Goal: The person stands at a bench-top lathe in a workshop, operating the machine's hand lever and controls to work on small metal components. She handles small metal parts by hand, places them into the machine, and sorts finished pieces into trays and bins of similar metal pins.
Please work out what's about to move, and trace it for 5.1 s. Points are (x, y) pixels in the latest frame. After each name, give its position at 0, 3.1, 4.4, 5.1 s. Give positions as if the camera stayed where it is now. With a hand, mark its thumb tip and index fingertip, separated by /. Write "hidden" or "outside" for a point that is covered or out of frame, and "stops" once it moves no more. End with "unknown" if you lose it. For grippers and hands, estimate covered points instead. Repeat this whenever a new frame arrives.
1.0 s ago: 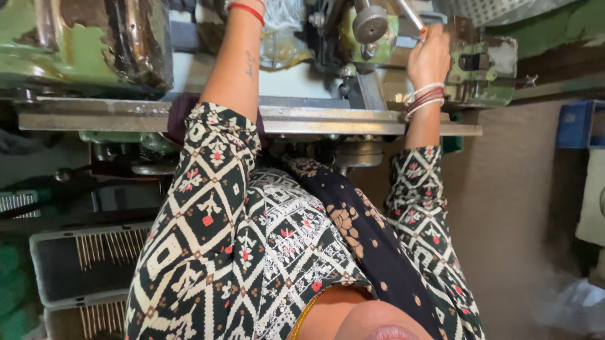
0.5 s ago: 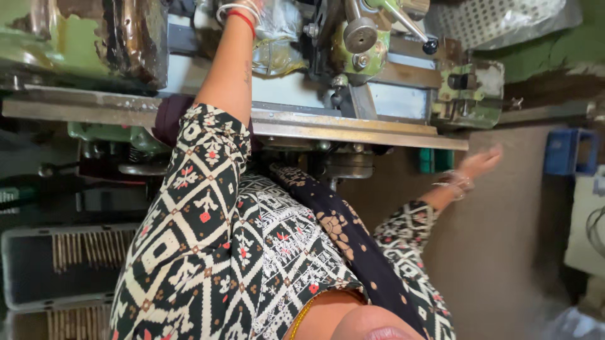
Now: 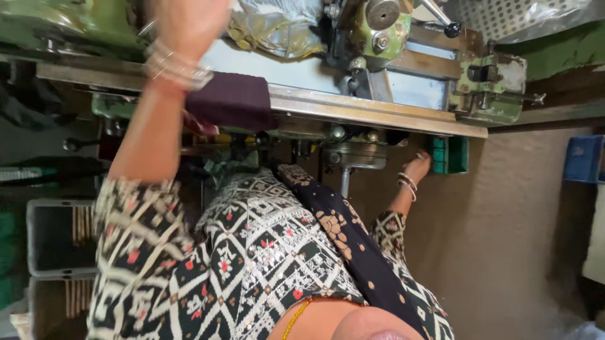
small round steel clamp collar: hidden (147, 144) (68, 157) (109, 183)
thin steel hex key: hidden (164, 155) (78, 158) hidden
slim steel pin: hidden (17, 208) (73, 154) hidden
left hand: outside (10, 213)/outside (91, 155)/(80, 142) (127, 174)/(104, 183)
right hand: (416, 145)/(417, 139) (148, 140)/(146, 149) (73, 143)/(73, 145) (136, 157)/(155, 185)

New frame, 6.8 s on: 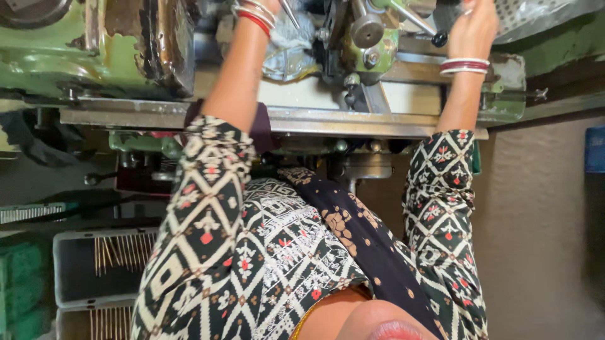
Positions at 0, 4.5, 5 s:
slim steel pin: (289, 14) hidden (73, 158)
right hand: outside (414, 137)/(413, 138) (338, 165)/(339, 159)

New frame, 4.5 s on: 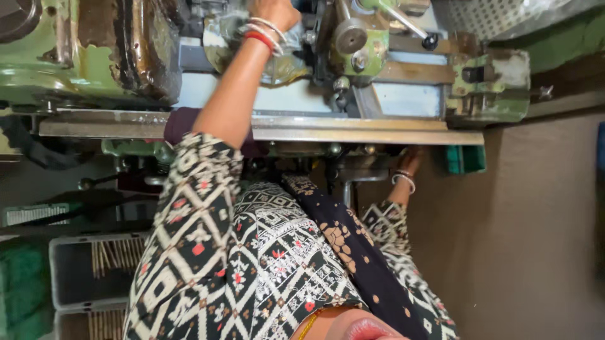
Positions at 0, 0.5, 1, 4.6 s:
small round steel clamp collar: hidden (11, 158) (131, 192) (148, 177)
thin steel hex key: hidden hidden (163, 188) (175, 194)
slim steel pin: hidden (55, 175) (131, 191) hidden
right hand: (407, 139)/(406, 140) (328, 170)/(329, 164) (167, 179)/(168, 186) (147, 172)/(153, 182)

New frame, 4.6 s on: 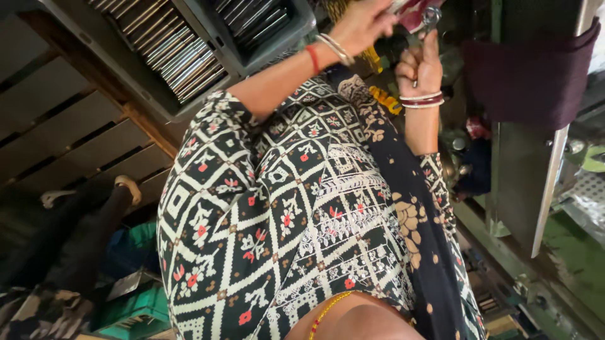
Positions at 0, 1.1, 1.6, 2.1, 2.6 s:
small round steel clamp collar: (431, 16) hidden hidden (355, 39) hidden
thin steel hex key: (419, 59) hidden hidden (450, 169) hidden
slim steel pin: (397, 6) (389, 16) (341, 2) (357, 37) outside
left hand: (412, 5)/outside (418, 86)/(417, 74) (390, 61)/(374, 55) (393, 40)/(363, 27) outside
right hand: (440, 15)/(423, 23) (419, 76)/(409, 105) (415, 81)/(403, 88) (450, 168)/(445, 167) (599, 200)/outside

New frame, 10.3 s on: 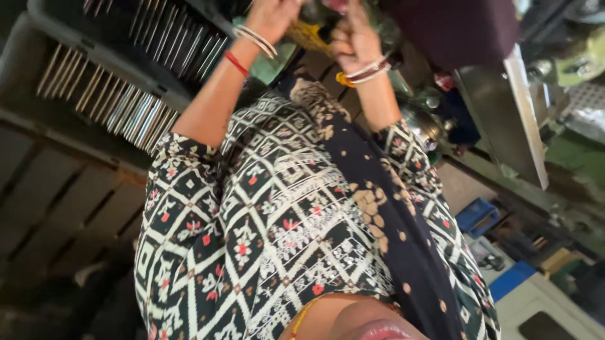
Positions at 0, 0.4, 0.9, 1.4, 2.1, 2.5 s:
small round steel clamp collar: (379, 7) outside outside (299, 10) outside (287, 7)
thin steel hex key: (379, 44) (331, 30) outside (365, 32) (391, 73) (443, 103)
slim steel pin: hidden (301, 2) (296, 10) outside outside outside
left hand: outside outside outside (314, 11)/(297, 6) outside (320, 5)/(290, 2)
right hand: outside outside outside (310, 2)/(307, 40) (389, 70)/(382, 74) (445, 103)/(436, 104)

